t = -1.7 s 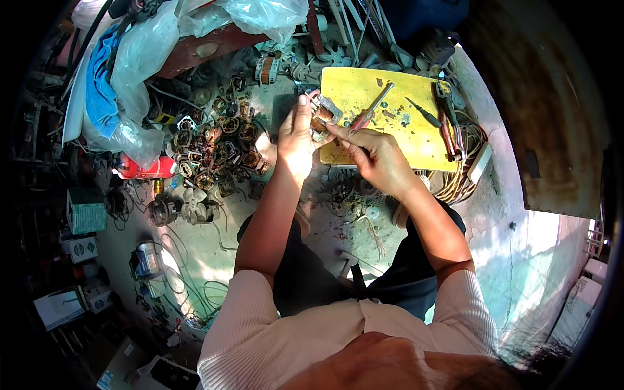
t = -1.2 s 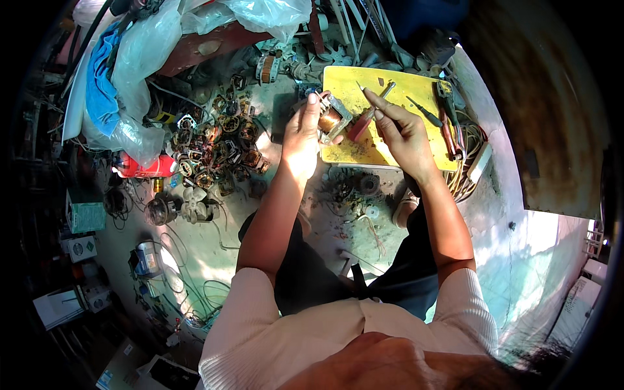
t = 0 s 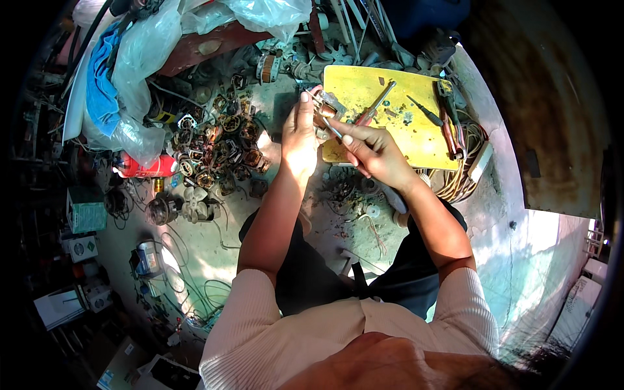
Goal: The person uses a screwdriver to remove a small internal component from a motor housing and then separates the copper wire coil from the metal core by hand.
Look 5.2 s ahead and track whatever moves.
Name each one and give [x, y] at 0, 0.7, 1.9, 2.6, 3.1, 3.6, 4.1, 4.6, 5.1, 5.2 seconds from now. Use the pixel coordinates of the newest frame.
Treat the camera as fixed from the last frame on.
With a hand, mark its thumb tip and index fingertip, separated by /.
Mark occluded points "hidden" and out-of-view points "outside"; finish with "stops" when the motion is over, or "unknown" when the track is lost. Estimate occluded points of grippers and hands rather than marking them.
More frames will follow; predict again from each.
small metal motor core with copper coil: [327, 112] [317, 106] [331, 109] [323, 107] [327, 110] [328, 115] [329, 117] [339, 113] [312, 108] [315, 109]
screwdriver with dark blue-gray handle: [353, 150] [348, 148] [350, 144] [352, 145] [363, 141] [371, 130] [372, 134] [366, 133] [371, 128] [371, 128]
left hand: [307, 93]/[323, 89] [281, 95]/[314, 85] [305, 94]/[330, 91] [291, 95]/[317, 92] [294, 93]/[326, 93] [294, 94]/[335, 104] [300, 93]/[330, 98] [326, 99]/[334, 93] [287, 89]/[310, 92] [295, 91]/[312, 93]
right hand: [341, 147]/[324, 133] [341, 147]/[327, 130] [351, 145]/[341, 128] [357, 145]/[344, 128] [357, 140]/[347, 124] [366, 128]/[363, 117] [365, 133]/[363, 128] stops

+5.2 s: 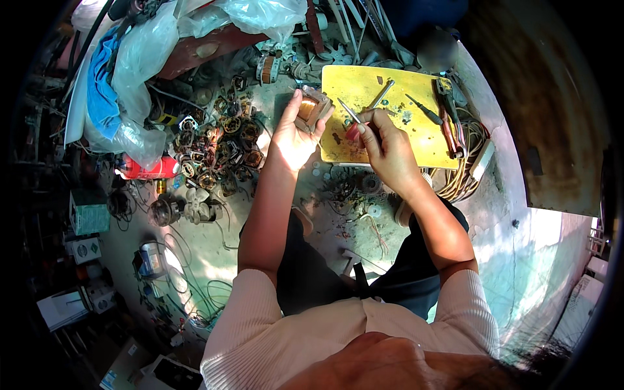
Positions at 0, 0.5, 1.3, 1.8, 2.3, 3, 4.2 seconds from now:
small metal motor core with copper coil: [312, 109] [314, 115] [343, 129] [356, 117] [351, 117] [346, 118] [321, 105]
screwdriver with dark blue-gray handle: [368, 128] [359, 141] [378, 126] [394, 125] [390, 119] [372, 112] [393, 133]
left hand: [291, 92]/[309, 94] [294, 96]/[309, 103] [322, 109]/[360, 116] [333, 111]/[349, 152] [354, 124]/[350, 110] [358, 122]/[348, 118] [295, 97]/[325, 86]
right hand: [360, 129]/[365, 127] [357, 134]/[356, 134] [354, 136]/[356, 101] [366, 109]/[368, 121] [360, 115]/[368, 116] [359, 112]/[360, 118] [394, 102]/[371, 102]

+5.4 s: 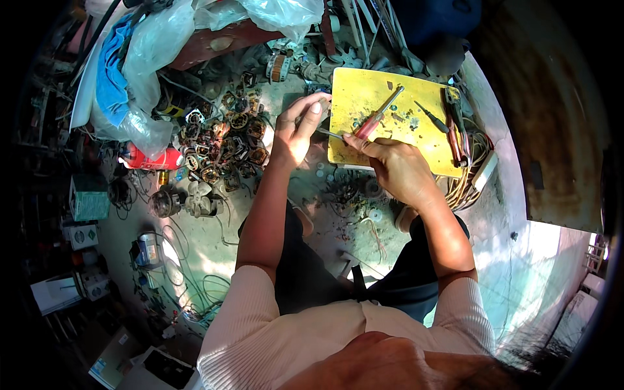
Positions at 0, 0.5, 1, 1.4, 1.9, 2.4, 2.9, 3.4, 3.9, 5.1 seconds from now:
small metal motor core with copper coil: [318, 114] [319, 116] [320, 114] [303, 109] [314, 116] [319, 118] [324, 120] [307, 116] [309, 115] [304, 112]
screwdriver with dark blue-gray handle: [357, 145] [356, 148] [349, 142] [361, 149] [357, 152] [356, 158] [350, 157] [353, 153] [358, 154] [352, 159]
left hand: [317, 102]/[328, 97] [309, 102]/[326, 96] [281, 106]/[322, 96] [274, 95]/[312, 87] [289, 98]/[325, 97] [292, 102]/[327, 100] [297, 107]/[329, 103] [287, 101]/[323, 97] [288, 101]/[323, 95] [282, 100]/[312, 89]
right hand: [380, 161]/[351, 139] [375, 162]/[348, 138] [355, 145]/[340, 122] [359, 150]/[345, 125] [354, 155]/[341, 133] [345, 157]/[337, 136] [348, 154]/[341, 133] [347, 155]/[336, 134] [349, 148]/[338, 129] [346, 152]/[332, 139]

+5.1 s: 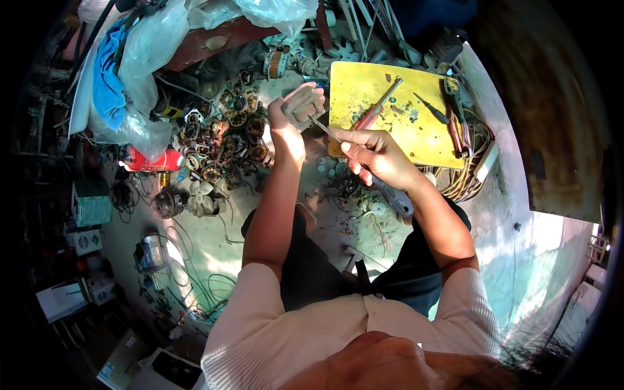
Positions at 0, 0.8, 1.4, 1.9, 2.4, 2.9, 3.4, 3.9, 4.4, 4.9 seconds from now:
small metal motor core with copper coil: [302, 107] [311, 110] [319, 116] [311, 114] [311, 112] [318, 113] [321, 117] [310, 111] [310, 120] [316, 114]
screwdriver with dark blue-gray handle: [353, 153] [357, 150] [360, 155] [355, 158] [363, 142] [364, 155] [361, 143] [365, 150] [363, 158] [377, 127]
left hand: [280, 96]/[310, 84] [290, 99]/[316, 88] [298, 100]/[328, 99] [290, 97]/[324, 96] [287, 96]/[321, 89] [296, 94]/[328, 93] [299, 105]/[324, 94] [287, 95]/[321, 88] [293, 102]/[326, 102] [299, 104]/[325, 96]
right hand: [346, 146]/[331, 133] [353, 151]/[339, 135] [357, 160]/[341, 144] [348, 157]/[334, 140] [359, 142]/[348, 123] [356, 154]/[341, 137] [352, 136]/[343, 115] [363, 153]/[347, 133] [354, 161]/[338, 145] [371, 122]/[366, 101]

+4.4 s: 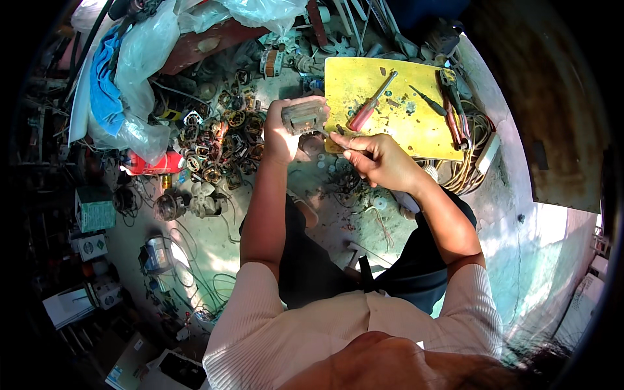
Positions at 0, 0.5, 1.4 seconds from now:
small metal motor core with copper coil: [304, 117] [311, 111] [311, 96]
screwdriver with dark blue-gray handle: [359, 153] [372, 120] [367, 126]
left hand: [286, 99]/[319, 98] [293, 102]/[318, 92] [288, 84]/[310, 83]
right hand: [350, 157]/[332, 141] [365, 117]/[359, 95] [359, 126]/[347, 105]

